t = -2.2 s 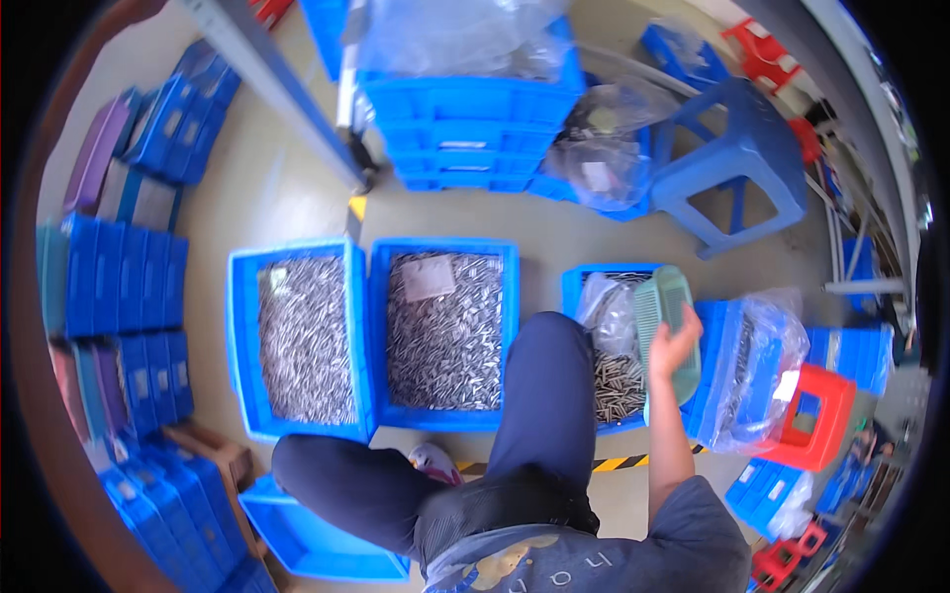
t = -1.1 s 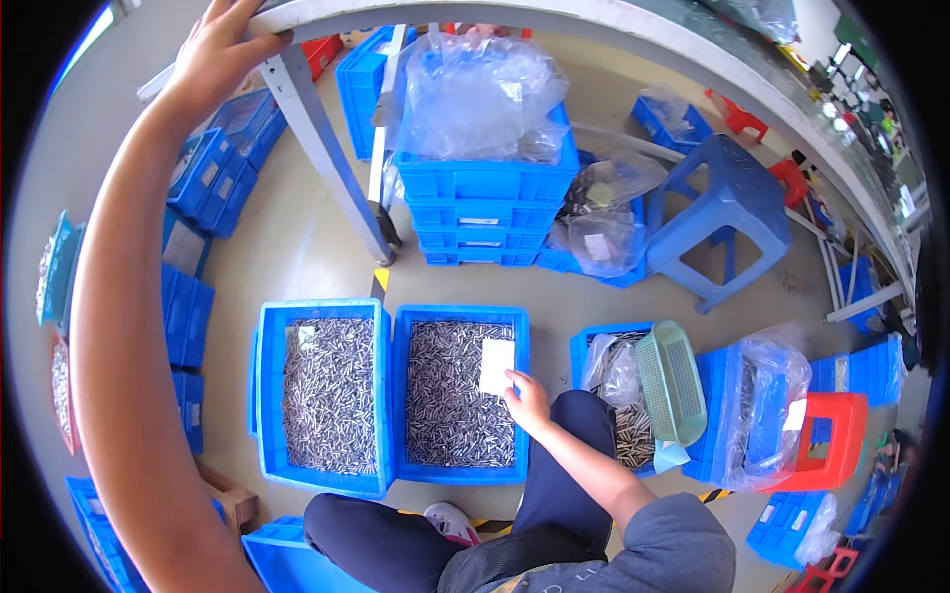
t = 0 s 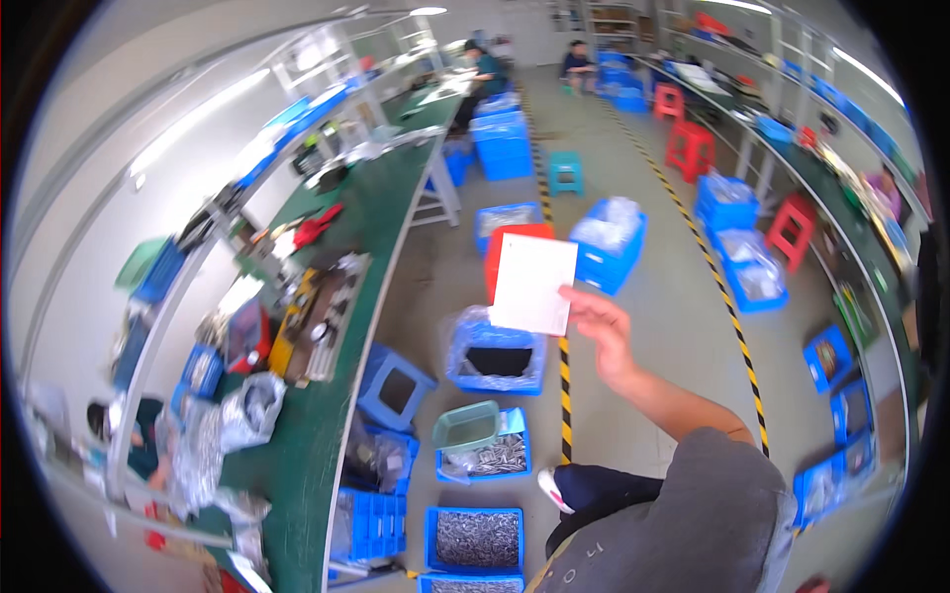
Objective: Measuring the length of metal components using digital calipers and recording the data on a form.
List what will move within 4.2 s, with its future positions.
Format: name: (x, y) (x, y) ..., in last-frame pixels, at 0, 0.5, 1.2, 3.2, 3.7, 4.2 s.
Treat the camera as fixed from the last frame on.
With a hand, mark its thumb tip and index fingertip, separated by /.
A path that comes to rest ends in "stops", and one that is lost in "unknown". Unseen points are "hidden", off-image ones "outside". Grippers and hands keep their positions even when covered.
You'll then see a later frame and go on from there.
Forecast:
small paper form: (533, 283) (686, 321) (684, 249) (632, 106) (658, 88) (695, 85)
left hand: (394, 583)/(380, 583) (529, 479)/(539, 484) (656, 268)/(656, 272) (621, 113)/(621, 114) (649, 95)/(649, 96) (686, 90)/(686, 92)
right hand: (582, 327)/(565, 298) (700, 356)/(689, 332) (803, 214)/(799, 196) unknown

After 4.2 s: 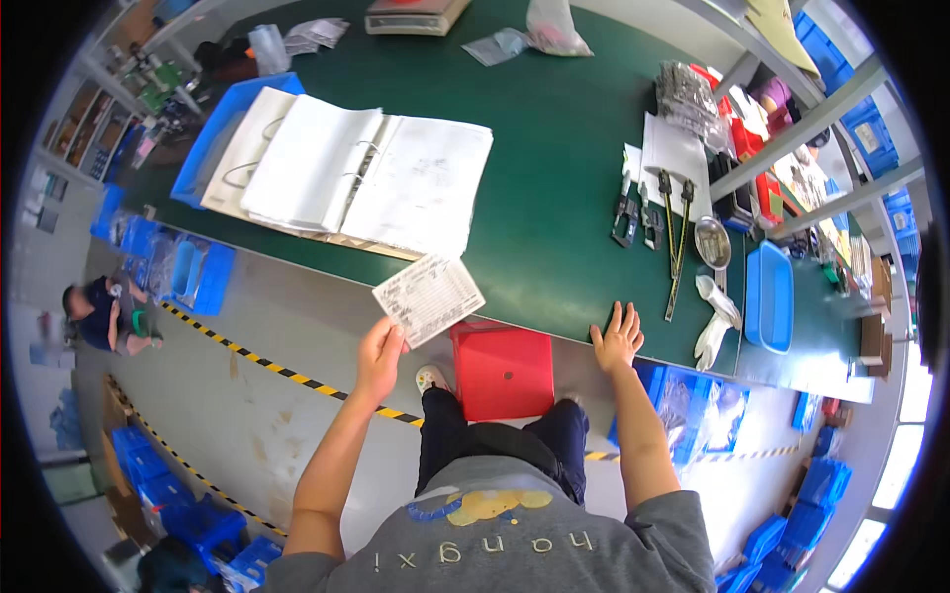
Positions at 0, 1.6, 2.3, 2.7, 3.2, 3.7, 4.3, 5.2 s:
small paper form: (429, 296) (590, 261) (603, 272) stops
black pen: hidden hidden (744, 217) (623, 298) (593, 310) (602, 298) (694, 273) (641, 273)
left hand: (399, 328)/(409, 336) (561, 274)/(560, 282) (579, 281)/(570, 286) (581, 283)/(574, 279) (583, 317)/(575, 310) (595, 307)/(587, 302) (599, 300)/(589, 295) (619, 301)/(606, 298)
right hand: (592, 328)/(619, 303) (710, 217)/(710, 225) (744, 227)/(747, 217) (636, 313)/(634, 299) (606, 311)/(609, 306) (599, 304)/(609, 302) (708, 259)/(686, 261) (649, 268)/(655, 255)

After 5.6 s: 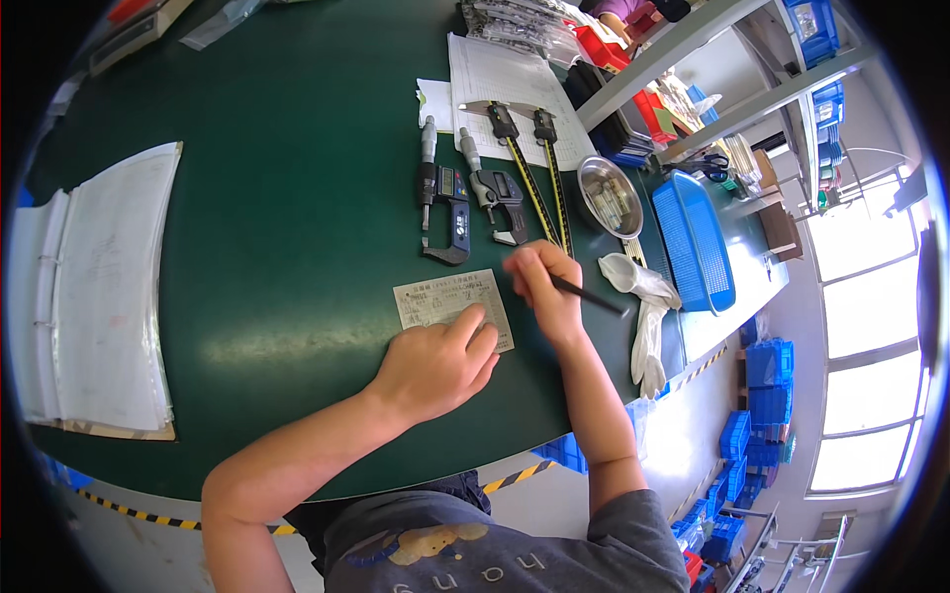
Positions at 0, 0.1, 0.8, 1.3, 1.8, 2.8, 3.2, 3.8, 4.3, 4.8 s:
black pen: (572, 289) (565, 274) (556, 282) (555, 287) (564, 283) (493, 343) (600, 304) (553, 288) (558, 292) (557, 295)
left hand: (489, 362)/(478, 344) (488, 358)/(472, 345) (480, 359)/(471, 341) (480, 357)/(470, 340) (481, 359)/(467, 342) (464, 353)/(453, 340) (446, 331)/(426, 338) (469, 350)/(469, 325) stops
right hand: (526, 246)/(509, 257) (511, 249)/(503, 255) (493, 269)/(518, 274) (492, 274)/(516, 276) (535, 248)/(513, 273) (456, 336)/(451, 315) (603, 273)/(556, 263) (492, 278)/(510, 275) (492, 278)/(517, 282) (491, 280)/(516, 284)

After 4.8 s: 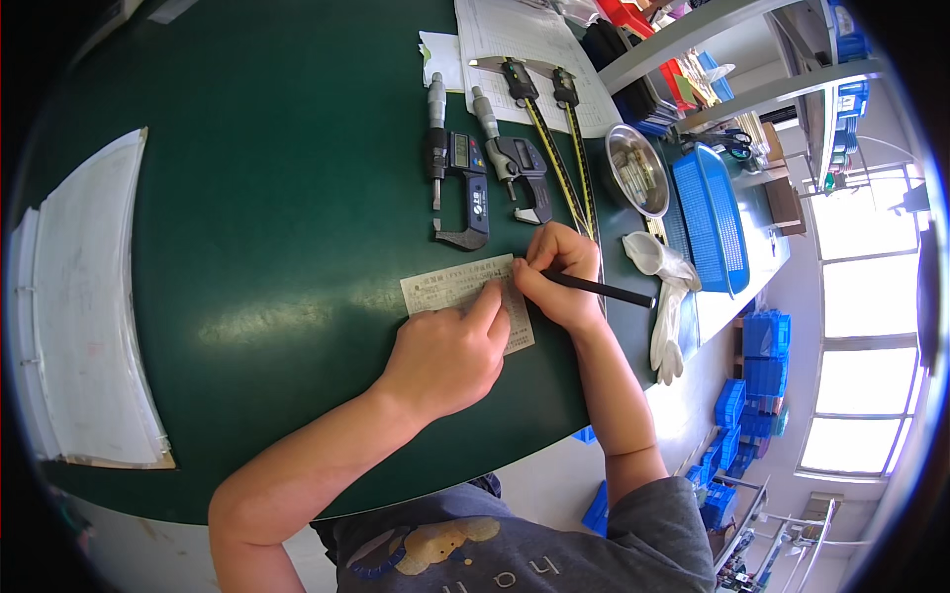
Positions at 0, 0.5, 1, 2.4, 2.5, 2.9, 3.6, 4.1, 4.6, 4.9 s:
black pen: (586, 285) (570, 306) (513, 315) (794, 387) (761, 374) (797, 367) (650, 217) (657, 195) stops
left hand: (488, 342)/(490, 313) (483, 326)/(479, 290) (469, 330)/(469, 287) (441, 327)/(451, 282) (439, 326)/(452, 288) (443, 323)/(459, 307) (466, 430)/(461, 386) (445, 410)/(440, 361) (444, 406)/(427, 357) (454, 411)/(436, 358)
right hand: (514, 265)/(542, 270) (628, 264)/(541, 296) (568, 287)/(481, 319) (787, 379)/(783, 366) (773, 385)/(773, 375) (808, 393)/(805, 383) (661, 234)/(659, 223) (719, 144)/(719, 128) (708, 177)/(701, 178) (697, 155)/(688, 164)

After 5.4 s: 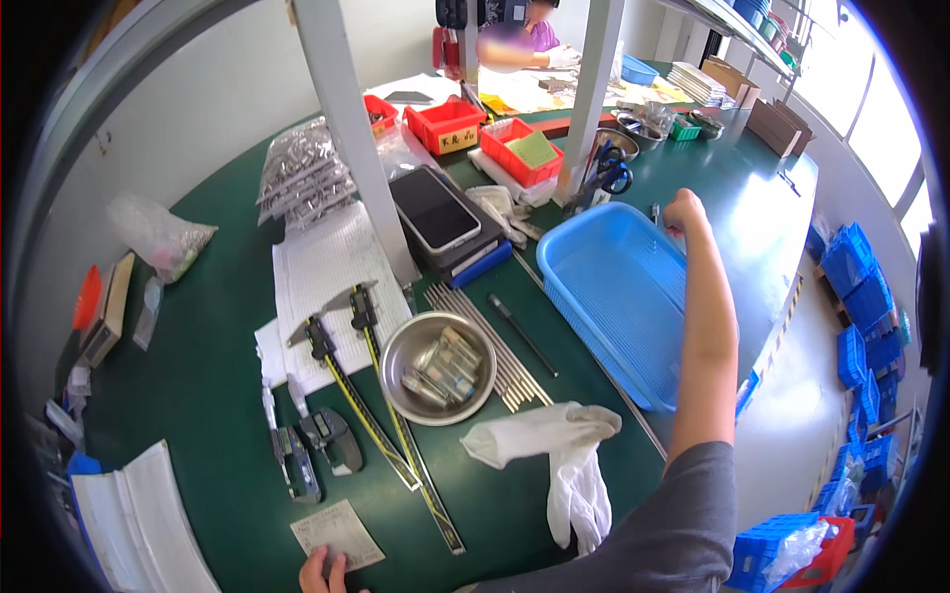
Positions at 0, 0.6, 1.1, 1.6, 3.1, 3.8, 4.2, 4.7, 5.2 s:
black pen: (522, 335) (522, 335) (522, 335) (566, 305) hidden hidden hidden hidden hidden
black pen: (656, 216) (696, 183) (633, 198) (537, 224) outside (393, 484) (411, 493) stops
left hand: (363, 592)/(337, 558) outside/(341, 559) (362, 588)/(339, 562) (366, 588)/(347, 568) outside (381, 558)/(365, 545) (381, 553)/(373, 541) (390, 555)/(372, 542) unknown
right hand: (657, 219)/(663, 219) (695, 197)/(698, 203) (527, 231)/(529, 227) (546, 232)/(550, 213) outside/(364, 567) (350, 483)/(358, 482) (371, 488)/(383, 491) stops

